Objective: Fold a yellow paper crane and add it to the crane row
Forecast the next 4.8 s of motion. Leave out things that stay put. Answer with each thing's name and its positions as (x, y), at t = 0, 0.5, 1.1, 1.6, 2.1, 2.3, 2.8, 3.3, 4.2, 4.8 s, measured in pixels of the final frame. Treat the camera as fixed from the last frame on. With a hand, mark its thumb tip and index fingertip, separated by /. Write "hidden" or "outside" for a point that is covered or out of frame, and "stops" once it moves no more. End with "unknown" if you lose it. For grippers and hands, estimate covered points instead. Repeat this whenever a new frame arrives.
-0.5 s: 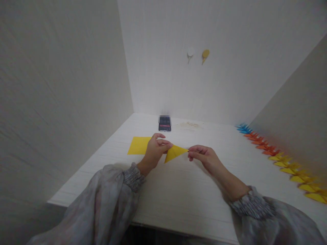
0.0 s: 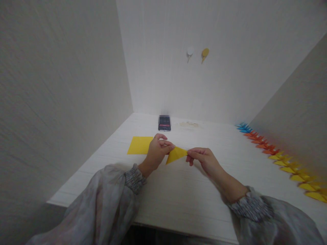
folded yellow origami paper: (176, 154) (179, 161) (176, 157) (177, 160) (177, 165) (179, 164) (181, 156) (181, 156) (185, 156) (182, 160)
left hand: (175, 146)/(166, 139) (179, 152)/(170, 144) (176, 148)/(165, 140) (177, 150)/(168, 143) (181, 155)/(173, 146) (181, 153)/(173, 145) (180, 152)/(176, 146) (178, 153)/(175, 147) (183, 168)/(180, 157) (180, 164)/(177, 157)
right hand: (187, 152)/(186, 157) (184, 152)/(182, 155) (186, 154)/(188, 160) (183, 152)/(183, 156) (181, 159)/(183, 162) (182, 158)/(185, 161) (185, 152)/(183, 154) (181, 155)/(185, 160) (180, 160)/(177, 155) (192, 154)/(190, 152)

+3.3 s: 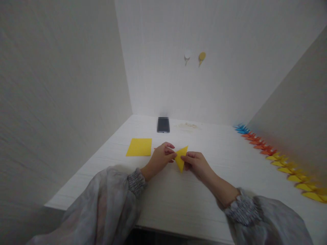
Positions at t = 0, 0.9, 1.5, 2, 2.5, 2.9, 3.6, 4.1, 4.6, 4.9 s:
folded yellow origami paper: (180, 158) (184, 158) (182, 162) (180, 161) (182, 162) (181, 162) (181, 164) (182, 151) (179, 147) (180, 149)
left hand: (178, 155)/(174, 149) (182, 170)/(179, 159) (179, 166)/(176, 159) (178, 160)/(176, 160) (178, 161)/(176, 161) (177, 161)/(177, 161) (179, 159)/(178, 157) (177, 149)/(175, 147) (180, 150)/(180, 152) (180, 152)/(178, 152)
right hand: (181, 157)/(184, 162) (180, 162)/(176, 157) (191, 156)/(189, 153) (184, 171)/(176, 169) (194, 182)/(183, 179) (191, 155)/(191, 160) (182, 158)/(183, 151) (182, 154)/(181, 154) (183, 153)/(177, 153) (182, 155)/(178, 154)

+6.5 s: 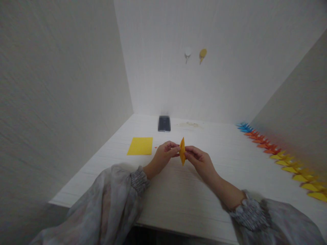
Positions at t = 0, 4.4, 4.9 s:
folded yellow origami paper: (182, 151) (173, 156) (173, 156)

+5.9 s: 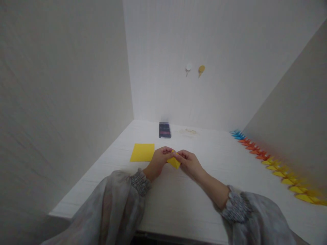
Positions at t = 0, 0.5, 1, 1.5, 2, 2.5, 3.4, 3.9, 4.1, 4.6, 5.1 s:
folded yellow origami paper: (174, 161) (181, 158) (182, 158) (179, 163) (177, 160) (175, 157) (181, 157) (184, 164) (184, 163) (185, 160) (183, 164)
left hand: (176, 152)/(174, 152) (180, 156)/(178, 154) (180, 154)/(179, 155) (179, 154)/(179, 155) (177, 153)/(176, 154) (173, 149)/(172, 150) (181, 158)/(174, 151) (185, 162)/(176, 154) (183, 157)/(177, 153) (183, 158)/(177, 152) (183, 158)/(181, 159)
right hand: (176, 154)/(175, 158) (183, 154)/(183, 156) (184, 154)/(184, 156) (181, 155)/(180, 158) (182, 155)/(181, 158) (186, 152)/(185, 155) (180, 156)/(181, 157) (182, 153)/(183, 157) (181, 152)/(183, 156) (184, 148)/(185, 154) (181, 152)/(181, 156)

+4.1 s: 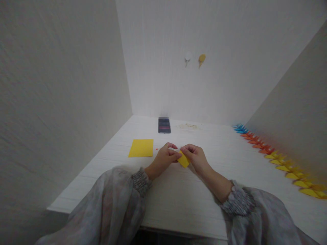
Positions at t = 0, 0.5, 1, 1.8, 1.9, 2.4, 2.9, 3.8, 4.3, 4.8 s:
folded yellow origami paper: (183, 160) (184, 157) (183, 161) (177, 152) (176, 151) (172, 148) (176, 150) (179, 155) stops
left hand: (182, 154)/(176, 149) (182, 155)/(176, 148) (182, 154)/(180, 156) (176, 146)/(174, 150) (174, 145)/(173, 150) (168, 142)/(166, 146) (175, 148)/(172, 145) (178, 152)/(180, 152) (178, 156)/(179, 151) (179, 156)/(179, 153)
right hand: (180, 148)/(182, 153) (183, 145)/(185, 150) (180, 149)/(181, 153) (176, 155)/(177, 158) (176, 154)/(179, 159) (184, 151)/(183, 151) (178, 158)/(176, 153) (181, 161)/(181, 156) stops

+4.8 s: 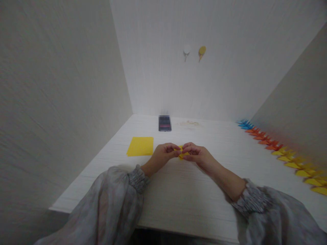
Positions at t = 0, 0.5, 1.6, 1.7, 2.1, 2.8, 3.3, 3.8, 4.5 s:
folded yellow origami paper: (182, 152) (182, 154) (183, 147) (184, 148) (185, 149) (182, 147) (181, 146) stops
left hand: (181, 152)/(181, 150) (181, 150)/(181, 151) (182, 151)/(181, 148) (181, 148)/(182, 149) (183, 152)/(183, 150) (180, 151)/(177, 149) (181, 152)/(177, 149) (179, 149)/(176, 149) (178, 148)/(173, 147)

